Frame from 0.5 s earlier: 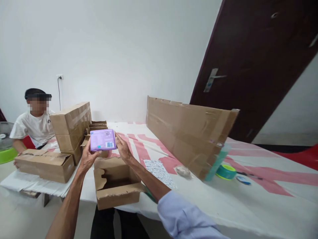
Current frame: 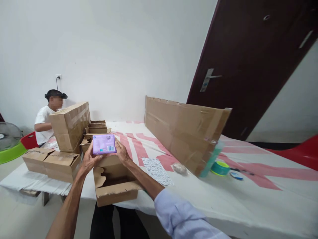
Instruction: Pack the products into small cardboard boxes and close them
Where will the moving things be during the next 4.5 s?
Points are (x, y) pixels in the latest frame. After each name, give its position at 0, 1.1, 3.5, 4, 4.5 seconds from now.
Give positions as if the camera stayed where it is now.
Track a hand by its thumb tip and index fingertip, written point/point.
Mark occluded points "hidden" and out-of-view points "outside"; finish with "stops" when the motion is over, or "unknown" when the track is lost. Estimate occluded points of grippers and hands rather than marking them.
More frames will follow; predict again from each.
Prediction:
purple packet: (104, 144) (92, 138) (102, 139) stops
small open cardboard box: (116, 183) (118, 178) (121, 170) (120, 174) (114, 164)
left hand: (104, 155)/(97, 138) (90, 142)/(84, 132) (107, 145)/(104, 145) (99, 152)/(98, 154) (91, 180)/(90, 181)
right hand: (115, 140)/(111, 134) (125, 157)/(125, 150) (143, 190)/(138, 168) (137, 191)/(135, 164) (129, 174)/(130, 155)

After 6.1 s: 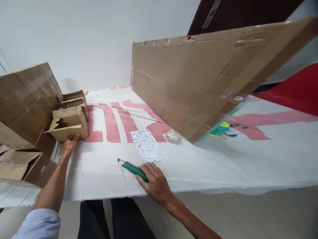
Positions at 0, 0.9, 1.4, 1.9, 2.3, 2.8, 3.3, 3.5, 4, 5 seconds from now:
small taped cardboard box: (27, 169) (27, 169) (27, 170) (72, 180) (82, 183) (87, 187) (88, 192) (88, 192) (89, 192) (93, 196)
left hand: (78, 134)/(77, 140) (50, 180)/(51, 146) (24, 180)/(42, 152) (91, 184)/(90, 156) (60, 195)/(54, 156) (70, 210)/(57, 178) (73, 220)/(58, 194) (73, 221)/(58, 194) (75, 221)/(61, 200) (77, 225)/(68, 189)
right hand: (139, 173)/(137, 171) (137, 176)/(137, 173) (136, 173)/(136, 172) (136, 173)/(136, 171) (136, 173)/(136, 171) (137, 175)/(136, 169) (129, 174)/(126, 166) (115, 181)/(111, 170) (114, 185)/(111, 172) (135, 180)/(134, 174)

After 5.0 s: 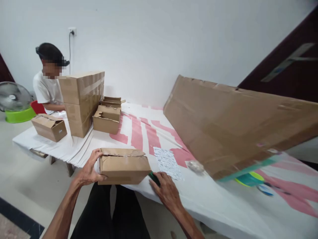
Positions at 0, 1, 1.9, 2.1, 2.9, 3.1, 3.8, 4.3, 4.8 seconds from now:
small taped cardboard box: (123, 166) (125, 171) (130, 169) (126, 168) (136, 159) (135, 160) (134, 165) (120, 167) (122, 166)
left hand: (107, 178)/(106, 154) (110, 191)/(104, 155) (120, 194)/(114, 155) (125, 193)/(118, 154) (114, 172)/(114, 147) (115, 175)/(114, 147) (123, 183)/(116, 149) (116, 181)/(112, 151) (106, 177)/(105, 157)
right hand: (151, 178)/(151, 174) (148, 167)/(146, 161) (151, 164)/(148, 160) (116, 173)/(117, 177) unknown

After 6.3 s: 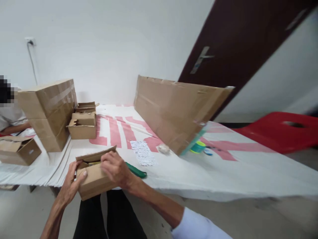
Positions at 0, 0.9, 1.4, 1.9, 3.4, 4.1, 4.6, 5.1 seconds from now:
small taped cardboard box: (97, 173) hidden hidden hidden (104, 176) (102, 173) stops
yellow snack box: hidden (95, 162) (95, 162) (95, 162) (101, 170) (103, 150) (94, 143) (93, 148)
right hand: (100, 168)/(99, 173) (169, 148)/(169, 150) (166, 146)/(165, 146) (164, 146)/(160, 142) (109, 174)/(106, 167) (108, 145)/(105, 136) (104, 138)/(101, 134) (102, 131)/(100, 127)

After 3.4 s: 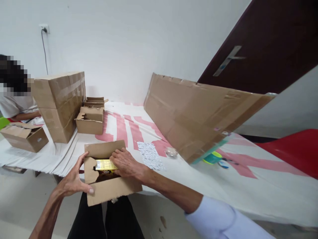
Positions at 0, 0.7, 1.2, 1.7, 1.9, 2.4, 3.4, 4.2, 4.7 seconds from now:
yellow snack box: (106, 165) (112, 146) (104, 138) (101, 143) (95, 130) (96, 132) (97, 120) (89, 98) (97, 124)
left hand: (94, 190)/(89, 153) (93, 166)/(91, 139) (97, 149)/(88, 130) (89, 139)/(85, 133) (86, 138)/(79, 131) (94, 142)/(91, 136) (93, 135)/(89, 123) (90, 113)/(84, 99) (97, 130)/(96, 115)
right hand: (114, 170)/(112, 163) (119, 142)/(116, 132) (117, 134)/(112, 129) (115, 126)/(111, 122) (112, 131)/(108, 124) (101, 132)/(100, 133) (105, 122)/(100, 115) (111, 123)/(112, 108) (104, 134)/(105, 129)

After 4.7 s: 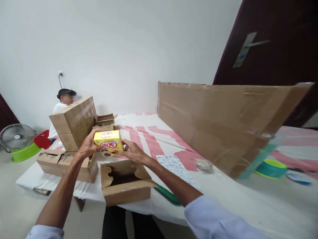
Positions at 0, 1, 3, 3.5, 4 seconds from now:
small taped cardboard box: (126, 183) (131, 183) (136, 185) (137, 189) (133, 184)
yellow snack box: (109, 143) (105, 146) (106, 149) (105, 149) (103, 142)
left hand: (108, 149)/(106, 135) (100, 148)/(100, 141) (111, 154)/(108, 154) (111, 151)/(108, 151) (111, 145)/(112, 147)
right hand: (116, 152)/(116, 146) (136, 166)/(133, 163) (140, 171)/(142, 171) (140, 170)/(139, 170) (140, 166)/(137, 165)

